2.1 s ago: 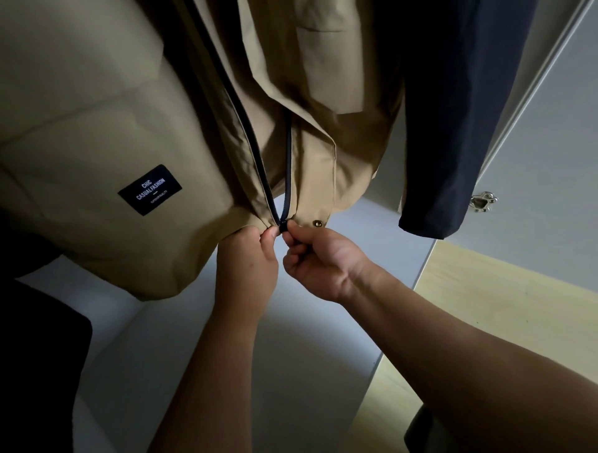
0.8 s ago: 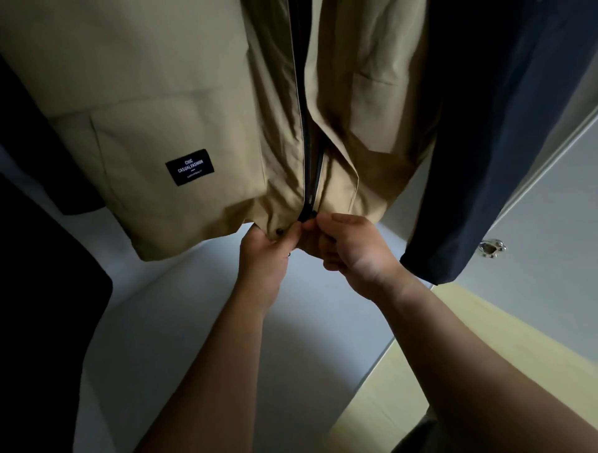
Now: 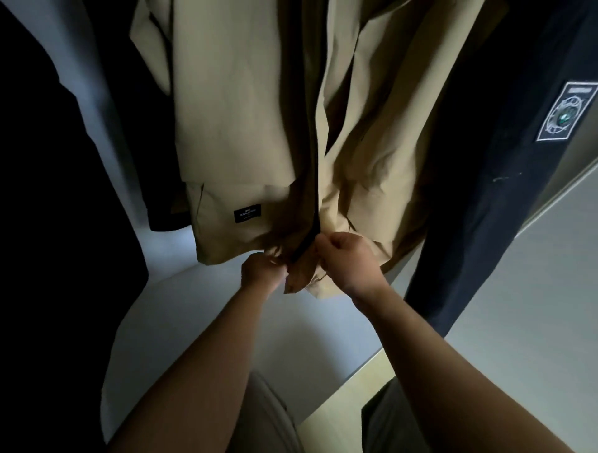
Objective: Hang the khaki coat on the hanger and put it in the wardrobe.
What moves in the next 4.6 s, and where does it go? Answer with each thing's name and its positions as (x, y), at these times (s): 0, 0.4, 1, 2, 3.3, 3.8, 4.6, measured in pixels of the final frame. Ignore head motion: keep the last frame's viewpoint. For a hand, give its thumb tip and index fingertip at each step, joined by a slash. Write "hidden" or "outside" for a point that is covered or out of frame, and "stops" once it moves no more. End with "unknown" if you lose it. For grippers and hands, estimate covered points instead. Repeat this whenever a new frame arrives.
khaki and black coat: (313, 121) (326, 96) (323, 68) (343, 46) (341, 48) (357, 32) (353, 43)
left hand: (284, 266)/(277, 263) (345, 192)/(347, 195) (314, 176)/(308, 181) (433, 183)/(409, 193) (329, 197)/(308, 207) (343, 162)/(322, 175) (354, 114)/(317, 123)
right hand: (319, 237)/(318, 261) (322, 241)/(323, 264) (313, 243)/(310, 261) (299, 263)/(297, 249) (347, 160)/(355, 160) (366, 69)/(359, 85) (398, 40)/(391, 50)

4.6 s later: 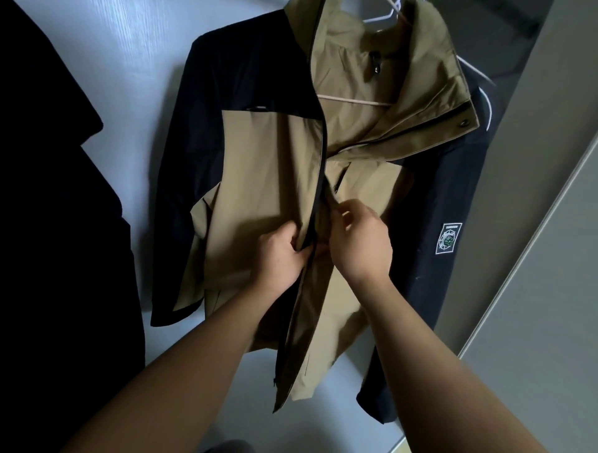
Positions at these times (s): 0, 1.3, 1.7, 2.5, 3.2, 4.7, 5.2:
khaki and black coat: (313, 205) (315, 212) (322, 228) (331, 218) (330, 196) (313, 177) (317, 174)
left hand: (318, 245)/(293, 249) (304, 247)/(292, 247) (326, 198)/(313, 202) (347, 130)/(333, 138) (244, 15)/(237, 25) (343, 12)/(345, 13) outside/(347, 5)
right hand: (338, 208)/(336, 211) (344, 175)/(345, 181) (347, 162)/(351, 171) (375, 92)/(380, 93) (467, 35)/(469, 52) (365, 15)/(366, 11) (351, 7)/(362, 11)

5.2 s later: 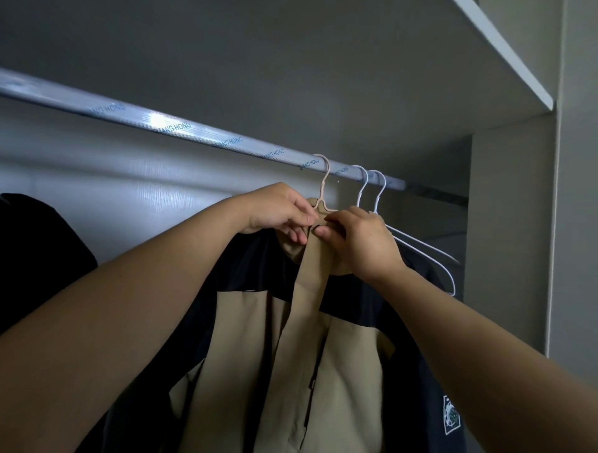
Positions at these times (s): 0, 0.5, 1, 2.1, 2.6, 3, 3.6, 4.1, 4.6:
khaki and black coat: (299, 355) (297, 358) (296, 358) (285, 356) (280, 435) outside outside outside outside
left hand: (309, 223)/(315, 225) (324, 226)/(313, 235) (311, 198)/(313, 229) outside outside outside outside outside outside
right hand: (317, 229)/(327, 226) (317, 229)/(334, 239) (312, 236)/(325, 245) outside outside outside outside outside outside

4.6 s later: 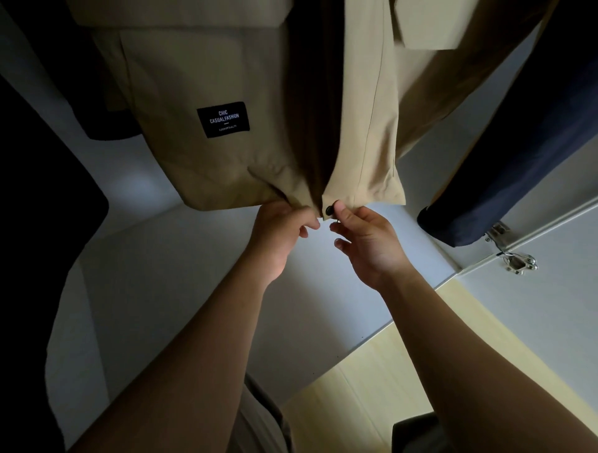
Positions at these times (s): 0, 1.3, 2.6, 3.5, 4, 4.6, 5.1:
khaki and black coat: (308, 84) (311, 88) outside hidden hidden hidden hidden
left hand: (316, 218)/(319, 221) (319, 206)/(316, 206) (253, 13)/(261, 18) unknown
right hand: (334, 205)/(328, 213) (329, 211)/(319, 214) outside unknown

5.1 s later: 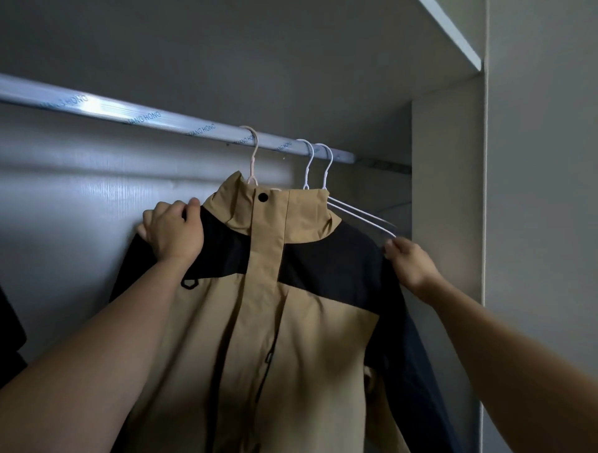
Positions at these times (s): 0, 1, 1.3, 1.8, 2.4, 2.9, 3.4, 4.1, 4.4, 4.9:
khaki and black coat: (262, 332) (256, 335) (272, 333) (273, 327) (270, 335) (281, 324) (268, 328) (263, 327) stops
pink wire hanger: (252, 180) (271, 173) (272, 178) (272, 182) (267, 182) (257, 181) (258, 181) (254, 148) (255, 142) (256, 172)
left hand: (189, 201)/(191, 219) (153, 204)/(133, 224) (157, 224)/(147, 243) (218, 188)/(212, 223) (208, 191)/(207, 215) (199, 198)/(190, 223) (155, 215)/(160, 239) (312, 177)/(276, 188) (284, 169)/(276, 177) (246, 137)/(232, 160)
right hand: (386, 243)/(383, 259) (349, 221)/(349, 228) (346, 208)/(354, 225) (379, 207)/(378, 221) (381, 245)/(381, 258) (376, 187)/(384, 204) (366, 199)/(374, 219) (316, 210)/(320, 221) (317, 215)/(326, 229) (326, 216)/(346, 224)

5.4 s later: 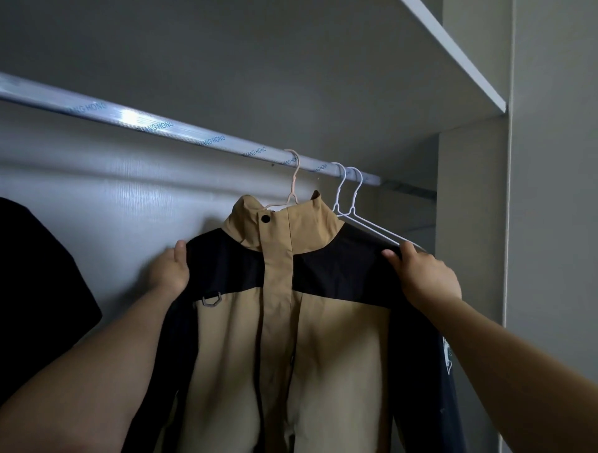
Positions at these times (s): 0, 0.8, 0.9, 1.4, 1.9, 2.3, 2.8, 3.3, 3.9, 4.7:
khaki and black coat: (285, 341) (285, 340) (282, 334) (276, 332) (223, 338) (186, 348) (260, 360) stops
pink wire hanger: (292, 198) (293, 199) (293, 198) (274, 194) (195, 181) (159, 177) (164, 181) (164, 181) hidden hidden
white wire hanger: (336, 210) (336, 210) (336, 210) (336, 210) (336, 210) (336, 210) (349, 235) (347, 232) (437, 283) outside
left hand: (177, 240)/(180, 258) (177, 235)/(178, 245) (200, 220)/(204, 228) (224, 180)/(232, 208) (129, 169)/(143, 194) (78, 155)/(86, 173) (331, 190)/(334, 206) (347, 213)/(356, 204) (431, 237)/(448, 247) outside
right hand: (385, 250)/(404, 261) (395, 240)/(405, 252) (378, 229)/(388, 241) (337, 238)/(338, 250) (266, 235)/(276, 256) (233, 231)/(250, 262) (394, 236)/(390, 225) (408, 254)/(401, 252) (466, 276)/(467, 269) outside

